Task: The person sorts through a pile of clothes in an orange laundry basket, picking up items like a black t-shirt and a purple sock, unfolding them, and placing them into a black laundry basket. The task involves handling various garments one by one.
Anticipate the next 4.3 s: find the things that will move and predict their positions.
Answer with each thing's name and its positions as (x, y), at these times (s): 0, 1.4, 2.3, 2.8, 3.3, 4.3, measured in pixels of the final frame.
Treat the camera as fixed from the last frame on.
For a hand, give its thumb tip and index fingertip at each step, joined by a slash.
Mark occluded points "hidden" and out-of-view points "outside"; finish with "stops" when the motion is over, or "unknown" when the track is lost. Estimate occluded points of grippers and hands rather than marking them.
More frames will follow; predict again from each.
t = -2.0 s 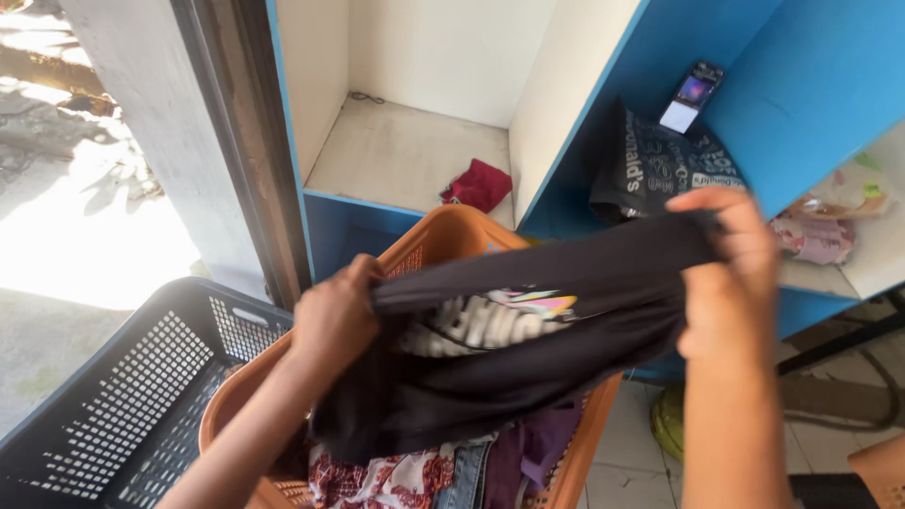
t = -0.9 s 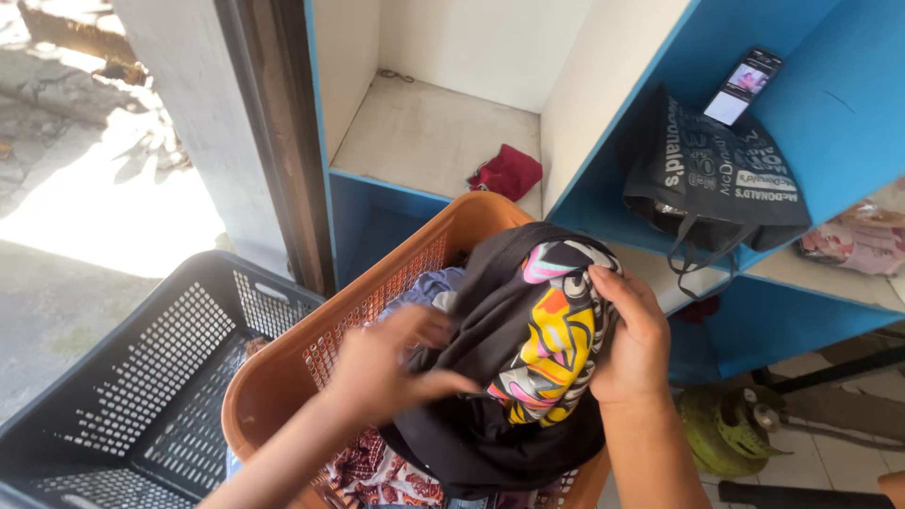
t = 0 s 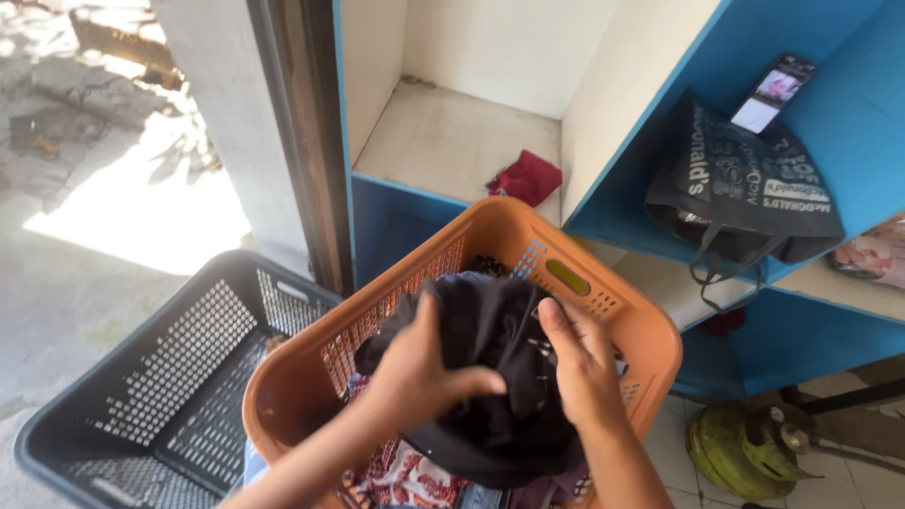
black printed t-shirt: (481, 375) (471, 398) (471, 379) (431, 360) (421, 321) (424, 318)
left hand: (495, 376)/(447, 295) (485, 327)/(484, 329) (473, 342)/(435, 261) (358, 258)/(379, 248) (292, 214)/(312, 209) (301, 226)/(319, 208)
right hand: (553, 315)/(529, 305) (505, 337)/(511, 327) (530, 299)/(515, 279) (479, 386)/(474, 346) (549, 316)/(547, 312) (609, 381)/(609, 366)

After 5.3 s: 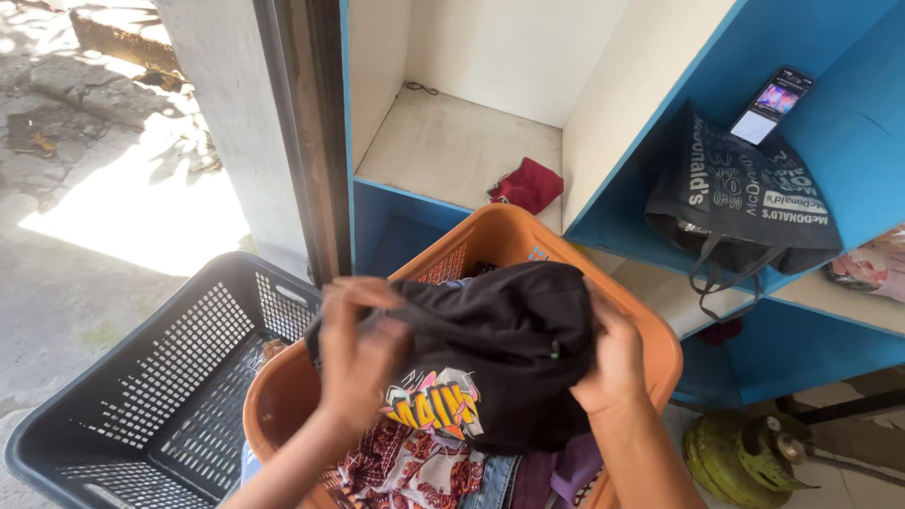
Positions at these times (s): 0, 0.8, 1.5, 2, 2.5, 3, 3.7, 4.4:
black printed t-shirt: (474, 356) (455, 368) (470, 371) (460, 373) (458, 386) (508, 373) (508, 382) (570, 160)
left hand: (402, 322)/(388, 298) (452, 291)/(462, 297) (496, 370)/(484, 316) (479, 327)/(464, 327) (530, 323)/(523, 317) (410, 357)/(434, 331) (404, 329)/(418, 295) unknown
right hand: (591, 284)/(565, 274) (509, 348)/(534, 328) (588, 313)/(565, 305) (520, 352)/(537, 330) (531, 351)/(535, 351) (761, 300)/(777, 313) (651, 364)/(659, 328) (846, 169)/(871, 173)

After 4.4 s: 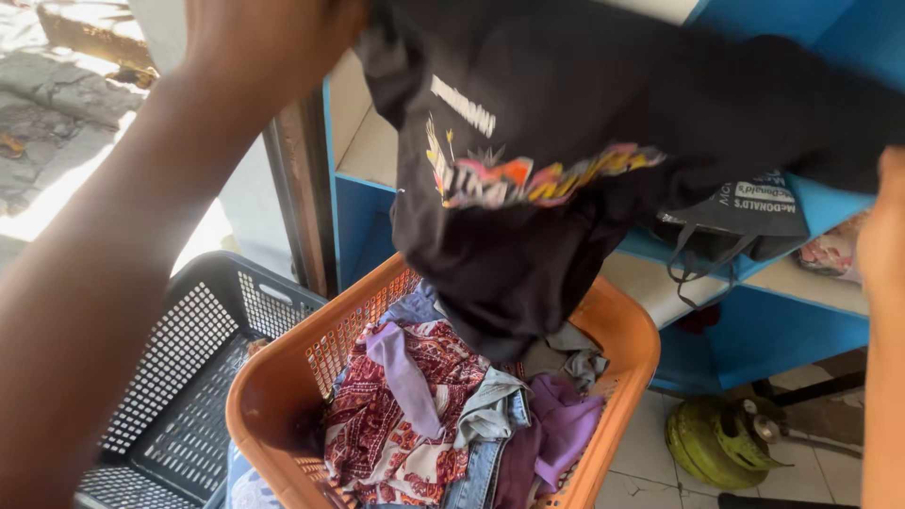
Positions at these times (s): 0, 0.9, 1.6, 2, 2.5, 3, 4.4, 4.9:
black printed t-shirt: (544, 156) (464, 327) (416, 331) (541, 326) (563, 185) (440, 420) (471, 422) (459, 421)
right hand: (807, 162)/(831, 165) (492, 371)/(457, 355) (453, 352)/(464, 299) (712, 304)/(667, 311) (730, 209)/(747, 186) outside outside outside/(517, 486)

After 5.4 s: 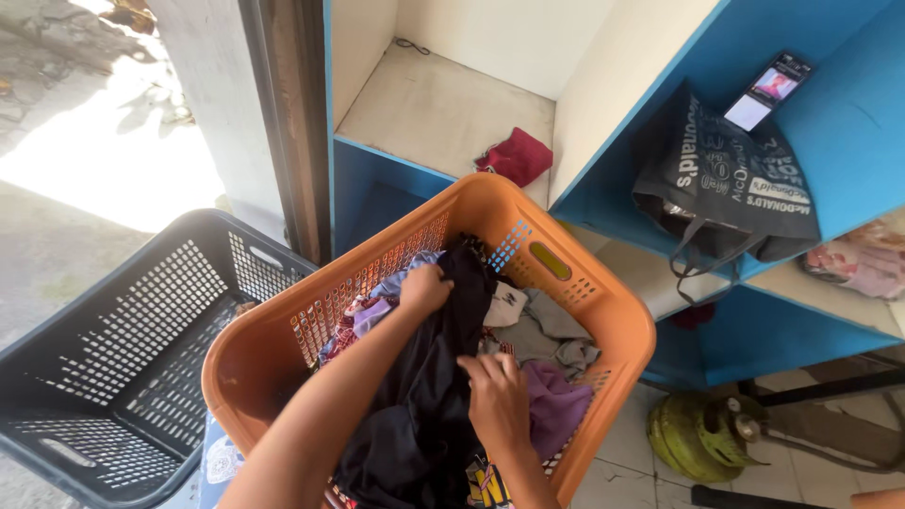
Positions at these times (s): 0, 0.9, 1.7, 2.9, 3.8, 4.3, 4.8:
black printed t-shirt: (424, 389) (424, 417) (202, 165) (86, 416) stops
orange laundry basket: (431, 356) (431, 356) (431, 356) (347, 299) (334, 311) (372, 333) (402, 347)
black laundry basket: (149, 361) (149, 361) (149, 361) (148, 363) (59, 407) (104, 362) (104, 362)
left hand: (455, 280)/(441, 269) (409, 266)/(370, 233) (68, 221)/(38, 149) (145, 445)/(110, 432) (128, 461)/(117, 451) (176, 345)/(192, 288) (234, 399)/(233, 339)
right hand: (471, 383)/(462, 358) (460, 395)/(485, 358) (142, 267)/(199, 102) (152, 310)/(146, 284) (118, 359)/(119, 325) (485, 404)/(521, 359) (530, 372)/(531, 333)

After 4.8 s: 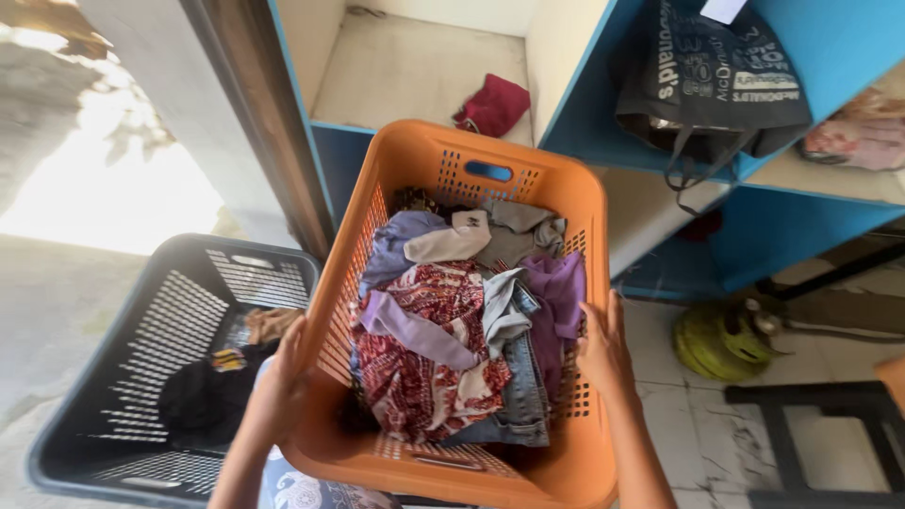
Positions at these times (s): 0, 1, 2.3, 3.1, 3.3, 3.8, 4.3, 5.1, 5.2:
light purple sock: (416, 332) (416, 332) (416, 332) (438, 291) (442, 287) (460, 295) (461, 289) (462, 267) (464, 264)
orange laundry basket: (455, 318) (465, 326) (455, 293) stops
left hand: (306, 371)/(300, 317) (311, 341)/(306, 302) (419, 333)/(430, 288) (435, 268)/(428, 272) (437, 271)/(431, 266) (451, 299)/(456, 284) (450, 301)/(450, 295) (457, 274)/(459, 255) (451, 259)/(451, 244)
right hand: (584, 338)/(584, 299) (586, 346)/(586, 308) (546, 326)/(549, 291) (438, 340)/(445, 297) (454, 318)/(462, 297) (470, 314)/(474, 301) (479, 300)/(482, 277) (478, 272)/(481, 269) (489, 271)/(489, 269)

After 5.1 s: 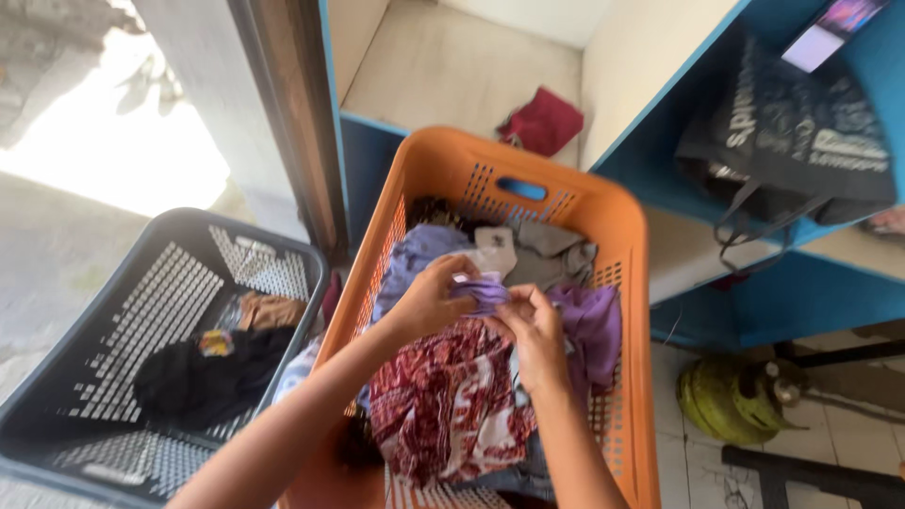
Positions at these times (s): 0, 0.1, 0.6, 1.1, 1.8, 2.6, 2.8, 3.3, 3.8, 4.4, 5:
light purple sock: (481, 291) (483, 288) (484, 316) (468, 318) (465, 314) (459, 326) (465, 319) (464, 314) (465, 320) (469, 305) (456, 291)
left hand: (477, 300)/(478, 278) (469, 281)/(470, 265) (469, 317)/(474, 289) (434, 312)/(440, 274) (441, 300)/(435, 270) (441, 329)/(443, 296) (434, 303)/(444, 271) (451, 329)/(452, 289) (440, 303)/(462, 305) (455, 297)/(466, 287) (468, 328)/(461, 275)
right hand: (500, 299)/(501, 294) (512, 299)/(511, 296) (502, 303)/(511, 304) (479, 330)/(490, 308) (485, 323)/(482, 310) (468, 328)/(461, 318) (484, 330)/(478, 313) (486, 319)/(480, 306) (504, 302)/(509, 301) (519, 302)/(509, 301) (480, 318)/(483, 314)

